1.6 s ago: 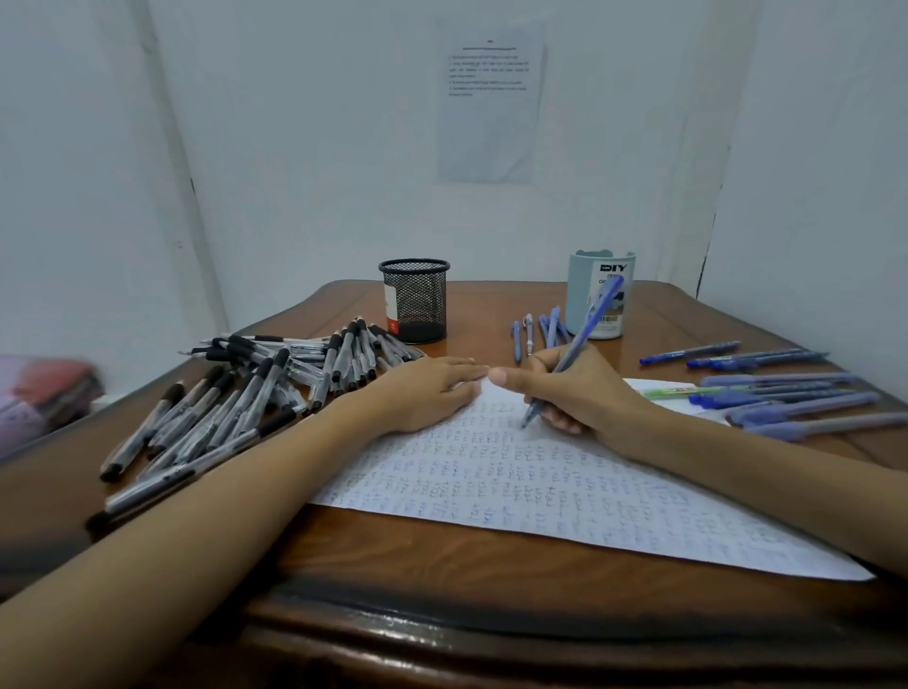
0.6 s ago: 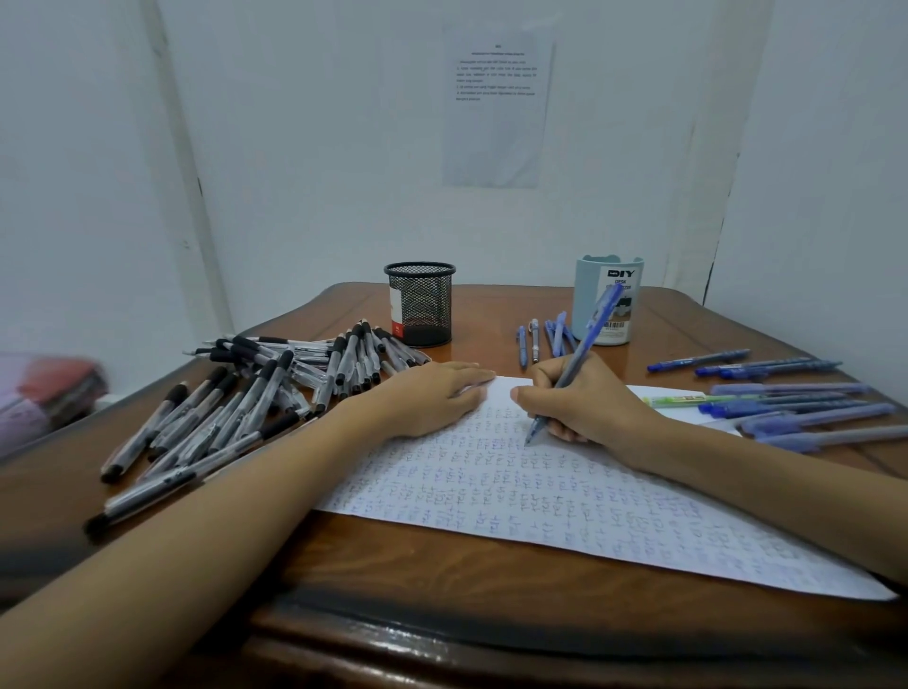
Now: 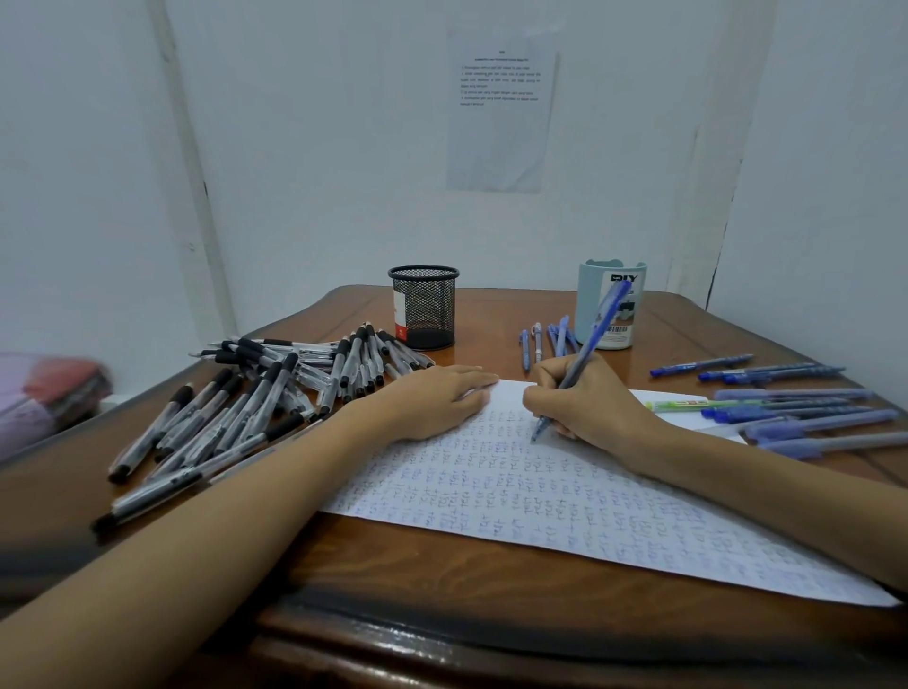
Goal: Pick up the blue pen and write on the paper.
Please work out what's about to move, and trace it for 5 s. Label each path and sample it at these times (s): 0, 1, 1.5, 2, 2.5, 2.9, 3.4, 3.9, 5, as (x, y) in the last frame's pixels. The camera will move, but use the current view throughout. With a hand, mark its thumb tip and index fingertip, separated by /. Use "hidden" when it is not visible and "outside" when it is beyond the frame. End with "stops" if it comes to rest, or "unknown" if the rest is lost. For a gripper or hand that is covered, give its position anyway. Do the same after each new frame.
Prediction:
blue ballpoint pen: (583, 357) (604, 361) (577, 356) (566, 344) (579, 347) (579, 347) hidden hidden hidden
blue ballpoint pen: (702, 365) (702, 365) (702, 365) (702, 365) (717, 362) (716, 367) (679, 398) (604, 429) (571, 364)
right hand: (524, 397)/(555, 406) (578, 298)/(550, 340) (547, 348)/(550, 366) (538, 329)/(556, 331) (709, 366)/(694, 362) (650, 369)/(645, 369) (595, 371)/(555, 356) (577, 451)/(535, 403) (511, 391)/(544, 412)

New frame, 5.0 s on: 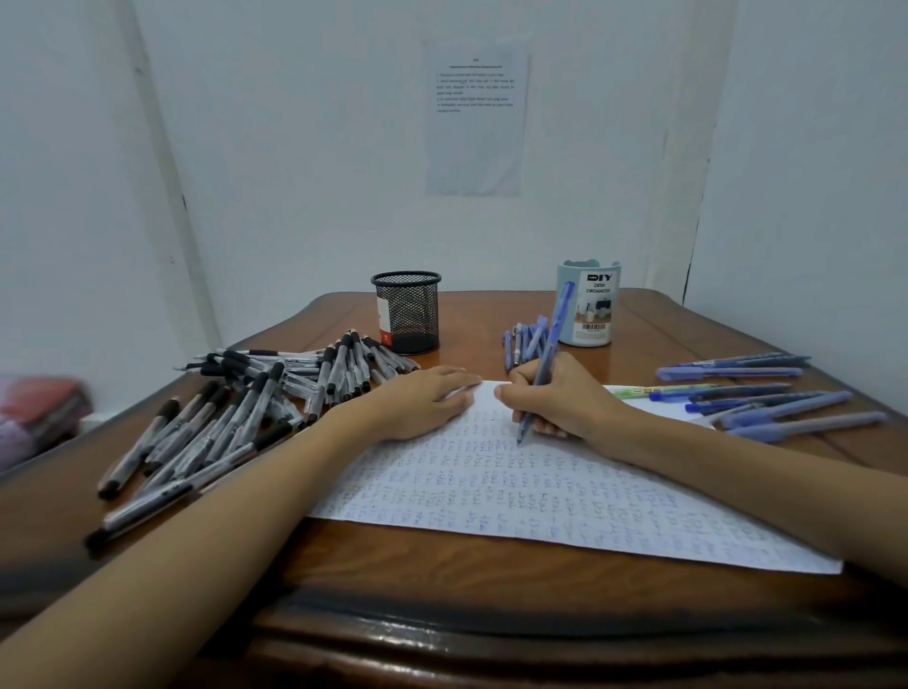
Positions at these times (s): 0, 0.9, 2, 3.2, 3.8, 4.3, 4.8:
blue ballpoint pen: (546, 362) (548, 358) (593, 334) (550, 323) (561, 346) stops
left hand: (473, 393)/(483, 374) (474, 392)/(484, 374) (475, 392)/(484, 374) (473, 392)/(483, 375) (475, 394)/(486, 375) (477, 394)/(486, 375) (493, 394)/(488, 376)
right hand: (494, 391)/(526, 410) (501, 389)/(530, 405) (554, 290)/(541, 314) (546, 326)/(549, 328) (568, 316)/(578, 324) (727, 350)/(692, 346) (694, 354)/(688, 349)

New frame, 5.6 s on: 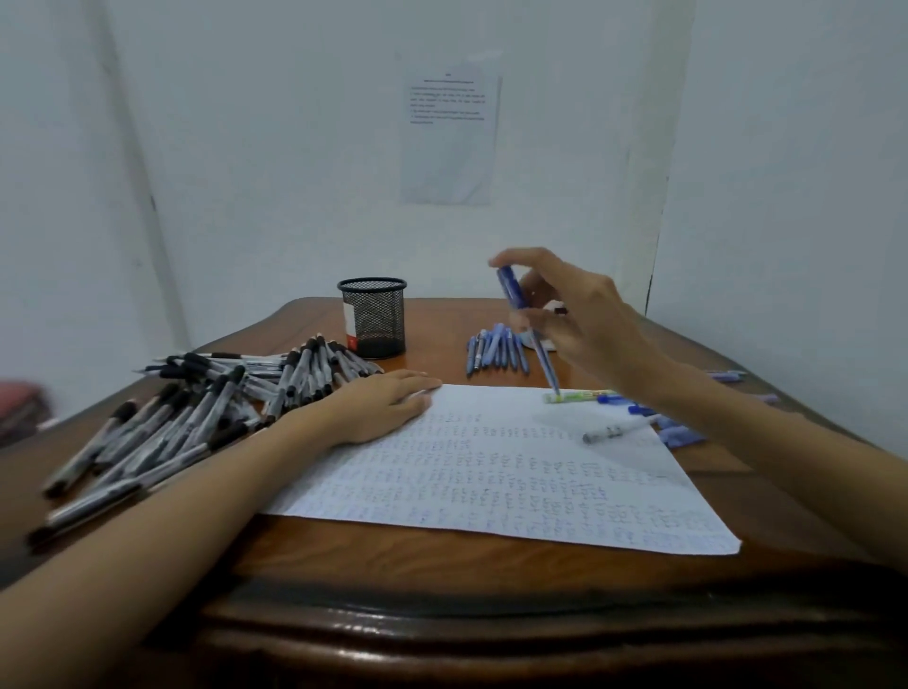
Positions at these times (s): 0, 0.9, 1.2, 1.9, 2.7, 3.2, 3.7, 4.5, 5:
blue ballpoint pen: (529, 328) (500, 366) (499, 369) (503, 367) (510, 363) (526, 360) (525, 371) (512, 342) (506, 340)
right hand: (511, 312)/(496, 258) (435, 383)/(486, 404) (446, 394)/(490, 412) (461, 402)/(491, 409) (469, 396)/(495, 405) (482, 341)/(501, 347) (499, 331)/(476, 362) (489, 341)/(491, 357) (491, 323)/(508, 339)

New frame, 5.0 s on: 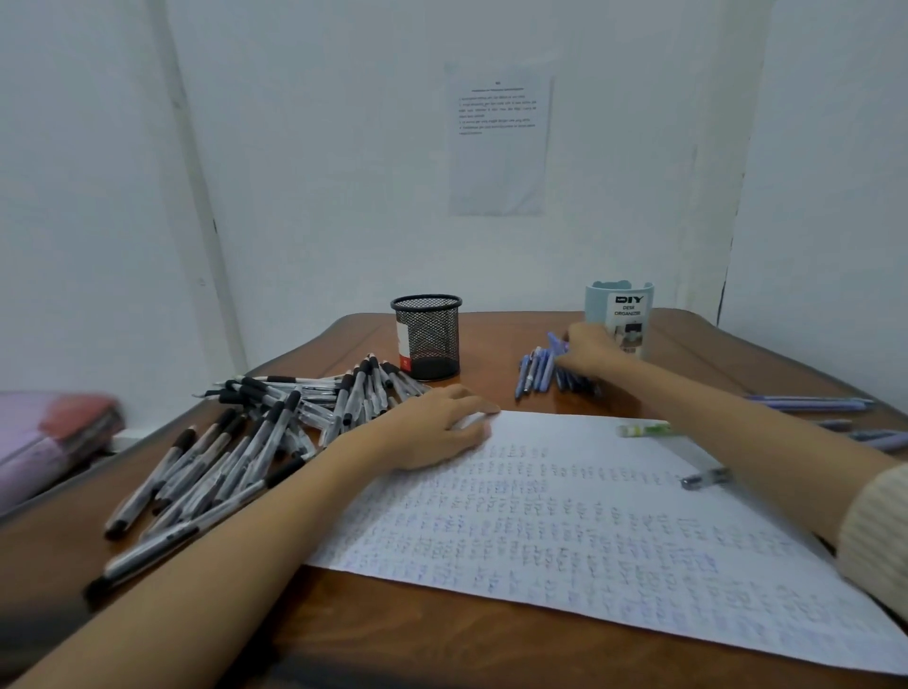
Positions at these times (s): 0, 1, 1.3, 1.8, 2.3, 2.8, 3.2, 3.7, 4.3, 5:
blue ballpoint pen: (572, 361) (597, 376) (597, 376) (597, 376) hidden hidden hidden hidden hidden hidden
green pen: (660, 429) (660, 429) (666, 428) (634, 354) (538, 378) (525, 406) (529, 403) (528, 399) (532, 394) (531, 389)
right hand: (551, 341)/(572, 359) (722, 416)/(710, 410) (682, 413)/(667, 408) (619, 368)/(645, 362) (491, 389)/(502, 404) (483, 422)/(523, 436) (493, 424)/(525, 436) (497, 420)/(527, 431) (505, 415)/(533, 424) (503, 408)/(534, 423)

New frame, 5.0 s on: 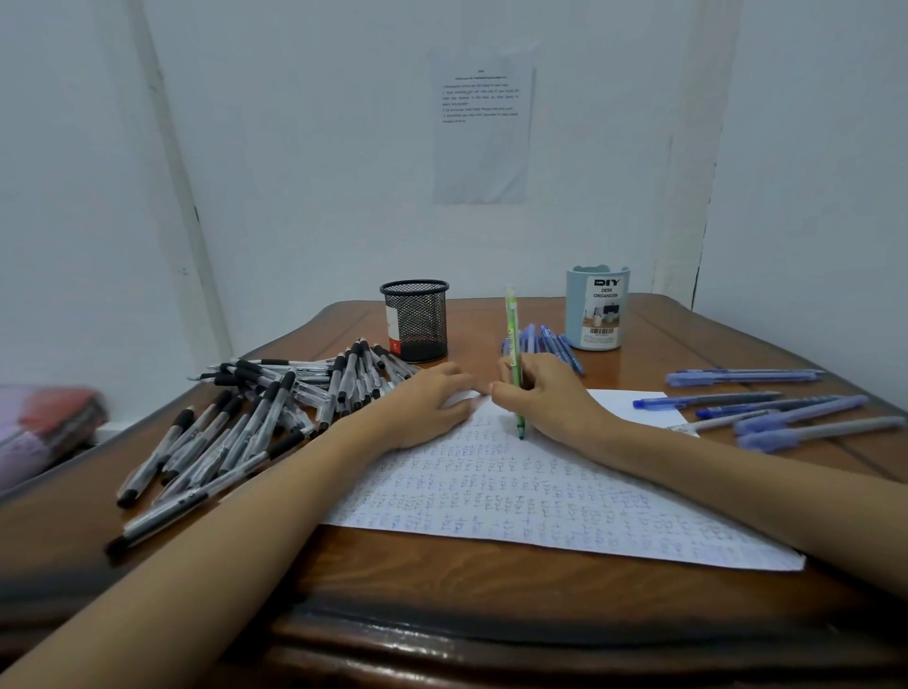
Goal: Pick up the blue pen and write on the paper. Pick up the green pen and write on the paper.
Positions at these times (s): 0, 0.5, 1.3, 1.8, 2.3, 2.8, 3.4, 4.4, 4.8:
green pen: (515, 362) (556, 334) (2, 476) outside hidden hidden hidden hidden hidden
blue ballpoint pen: (708, 399) (708, 399) (708, 399) (708, 399) (708, 399) (708, 399) (708, 399) (600, 350) (584, 380)
left hand: (482, 398)/(491, 384) (464, 394)/(478, 381) outside outside outside outside (510, 380)/(509, 346) (522, 395)/(526, 384) (510, 396)/(524, 384)
right hand: (489, 383)/(518, 395) (525, 337)/(517, 342) outside outside outside outside (621, 361)/(596, 360) (547, 338)/(591, 367) (528, 398)/(559, 401)

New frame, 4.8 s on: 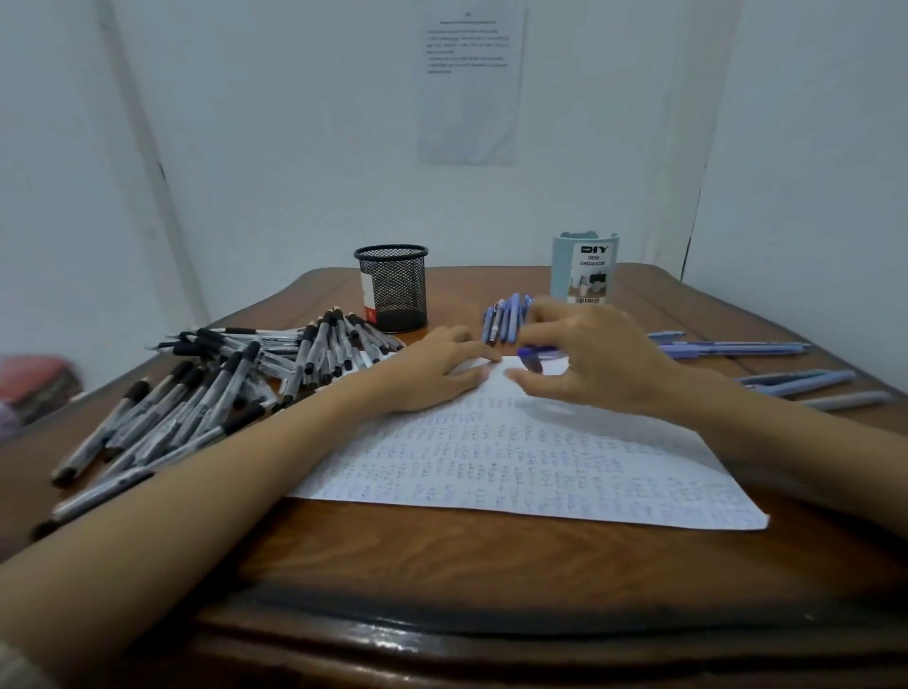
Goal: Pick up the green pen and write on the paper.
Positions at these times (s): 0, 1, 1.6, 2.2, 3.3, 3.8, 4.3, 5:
blue ballpoint pen: (565, 351) (556, 329) (531, 336) (533, 337) (548, 321) (586, 327) (565, 306) (561, 319)
left hand: (489, 367)/(504, 355) (468, 367)/(473, 342) stops
right hand: (505, 370)/(539, 373) (481, 337)/(487, 358) (468, 365)/(508, 380) (471, 363)/(502, 381) (480, 309)/(513, 364) (562, 274)/(538, 306) (528, 289)/(541, 307) (520, 297)/(532, 295)

